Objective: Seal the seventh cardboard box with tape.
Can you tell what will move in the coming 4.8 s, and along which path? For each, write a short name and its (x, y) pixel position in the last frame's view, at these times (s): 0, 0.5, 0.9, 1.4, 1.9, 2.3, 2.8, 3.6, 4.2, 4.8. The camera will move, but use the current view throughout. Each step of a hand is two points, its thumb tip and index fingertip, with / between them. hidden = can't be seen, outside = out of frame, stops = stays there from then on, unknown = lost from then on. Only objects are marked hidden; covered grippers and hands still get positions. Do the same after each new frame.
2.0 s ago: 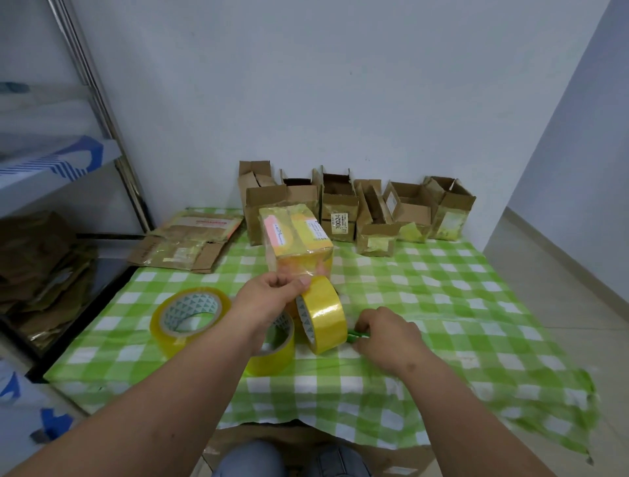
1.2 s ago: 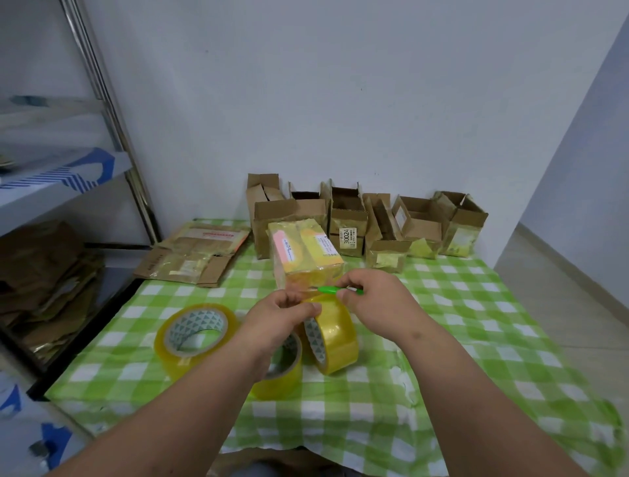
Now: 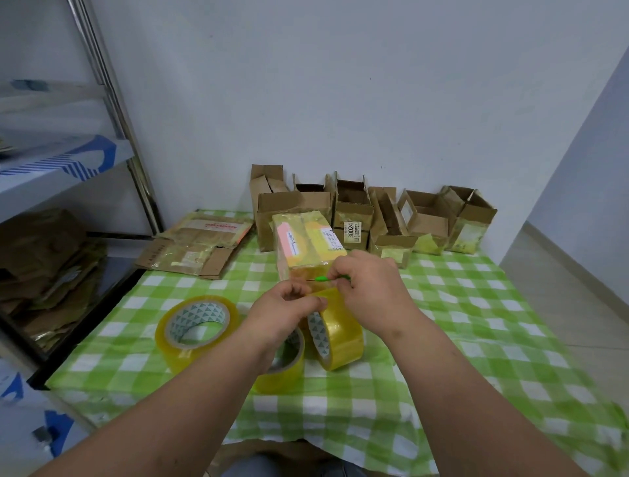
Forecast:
pink and yellow cardboard box: (309, 251) (309, 251) (309, 251) (309, 251) (309, 251) (313, 252) (314, 248) (339, 259) stops
yellow packing tape roll: (335, 329) (334, 328) (336, 331) (337, 335) (334, 332) (343, 331) (348, 322) (369, 332) (360, 327) (397, 284)
green utility knife: (332, 278) (372, 285) (369, 319) (392, 333) stops
left hand: (327, 300)/(316, 295) (322, 300)/(312, 295) (327, 304)/(319, 295) (330, 313)/(326, 298) (333, 303)/(325, 294) (303, 255)/(295, 231) (322, 274)/(317, 239) (365, 275)/(353, 266) (324, 262)/(316, 272) (280, 228)/(278, 228)
right hand: (337, 277)/(326, 277) (373, 283)/(363, 284) (377, 307)/(367, 302) (333, 294)/(339, 290) (345, 276)/(339, 281) (359, 271)/(354, 278) (368, 263)/(364, 269) (359, 264)/(354, 266) (368, 306)/(377, 253) (412, 259)/(401, 260)

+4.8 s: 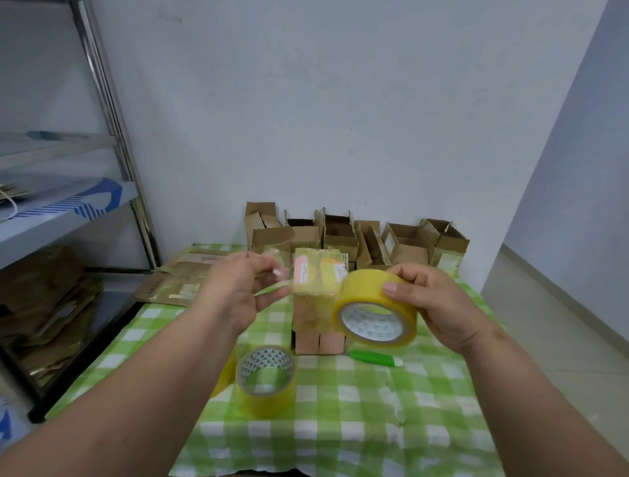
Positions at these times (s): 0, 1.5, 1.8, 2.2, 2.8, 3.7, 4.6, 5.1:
pink and yellow cardboard box: (319, 295) (319, 295) (319, 295) (332, 290) (331, 291) (329, 293) (331, 294) (328, 288)
yellow packing tape roll: (374, 309) (387, 319) (386, 318) (385, 319) (383, 319) (380, 321) (383, 325) (354, 339)
left hand: (273, 262)/(271, 262) (295, 306)/(294, 316) (299, 299)/(288, 293) (298, 289)/(310, 282) (305, 299)/(308, 288) (315, 294)/(308, 290) (316, 300)/(308, 293) (286, 281)/(301, 274)
right hand: (385, 287)/(378, 288) (363, 290)/(379, 297) (363, 291)/(370, 288) (359, 300)/(363, 302) (358, 300)/(360, 300) (338, 296)/(367, 304) (360, 312)/(366, 304) (326, 322)/(338, 304)

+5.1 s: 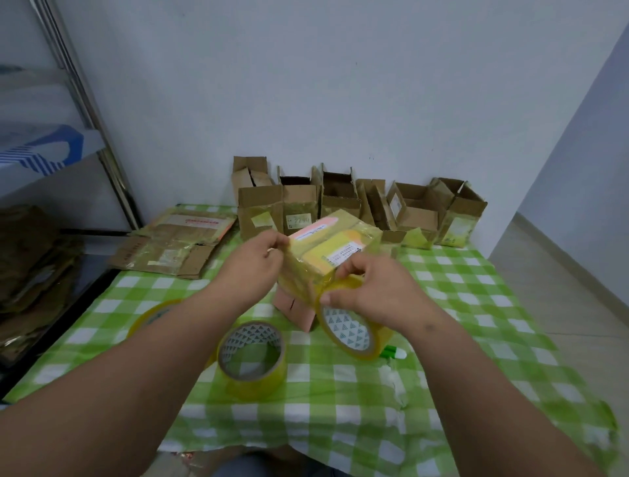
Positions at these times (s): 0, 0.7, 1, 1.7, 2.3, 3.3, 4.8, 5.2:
pink and yellow cardboard box: (324, 259) (332, 260) (327, 262) (338, 263) stops
yellow packing tape roll: (354, 318) (327, 323) (331, 341) (337, 345) stops
green utility knife: (390, 352) hidden hidden hidden (380, 355) (344, 291) hidden hidden
left hand: (276, 249)/(294, 241) (317, 266)/(289, 236) (311, 259)/(284, 231) (312, 279)/(295, 297) (326, 301)/(315, 300) (327, 306)/(318, 303) (323, 310)/(317, 309) (313, 271)/(297, 235)
right hand: (321, 298)/(336, 277) (336, 321)/(322, 320) (335, 338)/(323, 335) (340, 338)/(340, 350) (371, 344)/(368, 331) (344, 284)/(336, 281) (326, 287)/(321, 294) (316, 301)/(321, 300)

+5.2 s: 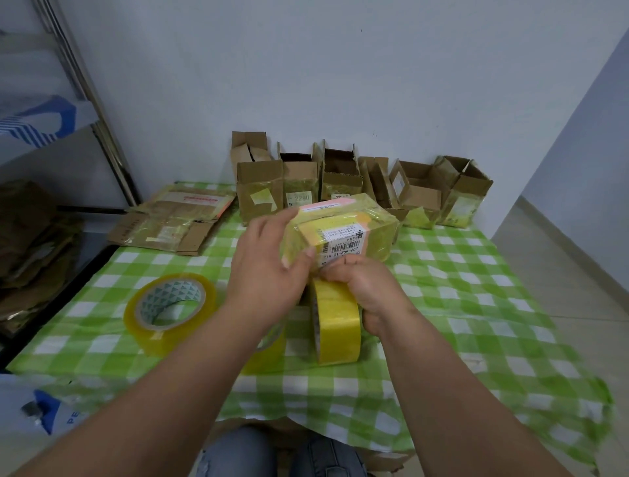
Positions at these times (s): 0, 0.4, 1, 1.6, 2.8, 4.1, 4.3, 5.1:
pink and yellow cardboard box: (339, 236) (342, 236) (326, 244) (314, 253) (316, 266) (311, 270) stops
yellow packing tape roll: (336, 321) (342, 323) (378, 289) (370, 333) (409, 335) (336, 343) (325, 323) (361, 329)
left hand: (313, 245)/(296, 208) (321, 256)/(323, 222) (289, 235)/(298, 207) (271, 222)/(276, 203) (303, 214)/(290, 199) (307, 270)/(294, 290) (293, 250)/(281, 269) (248, 230)/(241, 238)
right hand: (315, 277)/(320, 275) (331, 279)/(335, 277) (378, 245)/(383, 248) (364, 283)/(371, 286) (389, 279)/(393, 276) (359, 289)/(361, 259) (327, 341)/(310, 327) (369, 299)/(381, 315)

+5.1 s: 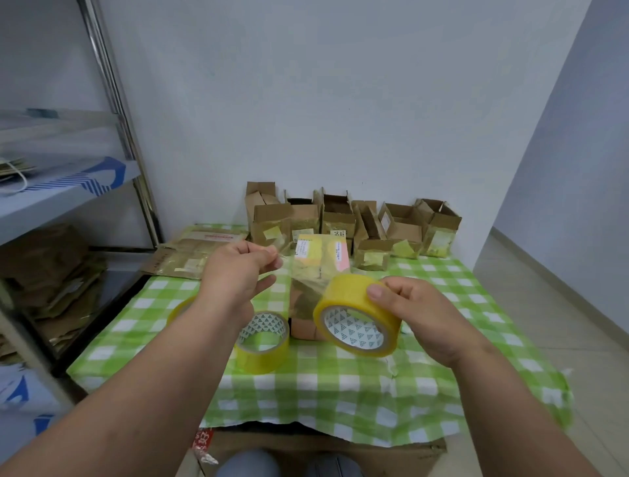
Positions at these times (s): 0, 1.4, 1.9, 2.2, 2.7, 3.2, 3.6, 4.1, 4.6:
yellow packing tape roll: (358, 315) (395, 301) (379, 307) (377, 304) (382, 306) (382, 309) (380, 308) (369, 304) (369, 305)
left hand: (272, 250)/(269, 255) (270, 283)/(268, 289) (290, 283)/(279, 304) (286, 287)/(277, 277) (284, 282)/(305, 263) (291, 291)/(304, 267) (296, 285)/(301, 267) (298, 287)/(301, 268) (307, 288)/(302, 274)
right hand: (361, 287)/(372, 309) (372, 270)/(393, 276) (355, 274)/(357, 275) (356, 274)/(358, 275) (360, 288)/(354, 283) (351, 294)/(353, 286) (346, 292)/(354, 285) (336, 299)/(355, 294) (334, 282)/(357, 295)

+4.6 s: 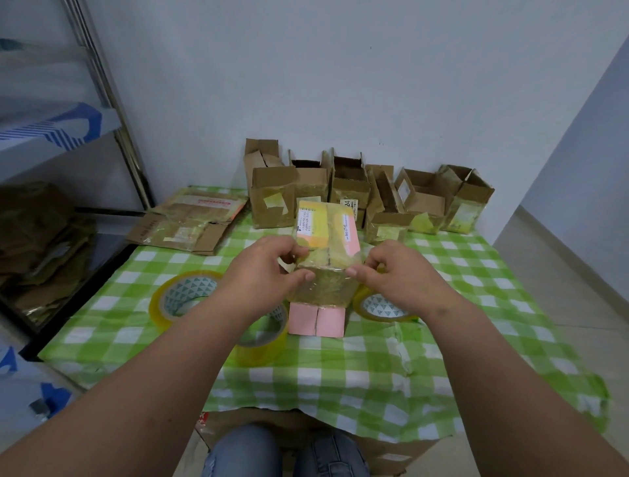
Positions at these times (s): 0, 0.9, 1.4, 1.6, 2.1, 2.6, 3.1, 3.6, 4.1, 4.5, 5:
pink and yellow cardboard box: (324, 266) (320, 261) (332, 244) (344, 245) (349, 246) (346, 243) (341, 239) stops
yellow packing tape roll: (386, 294) (383, 292) (368, 284) (350, 297) (340, 301) (342, 319) (336, 311) stops
green utility knife: (412, 299) (412, 299) (412, 299) (412, 299) (412, 299) (412, 299) (412, 299) (397, 298) (390, 259) (344, 249) (335, 248)
left hand: (313, 271)/(307, 254) (308, 267)/(298, 254) (299, 222)/(303, 209) (312, 234)/(302, 214) (335, 254)/(316, 217) (334, 240)/(314, 214) (317, 238)/(291, 238) (328, 277)/(320, 279) (323, 274)/(319, 274) stops
right hand: (345, 266)/(371, 282) (360, 281)/(374, 264) (370, 272)/(360, 256) (340, 287)/(336, 264) (340, 304)/(336, 284) (348, 318)/(339, 305) (340, 318)/(338, 312) (392, 301)/(393, 285) (389, 264)/(381, 259) (343, 253)/(336, 254) (333, 250)/(329, 258)

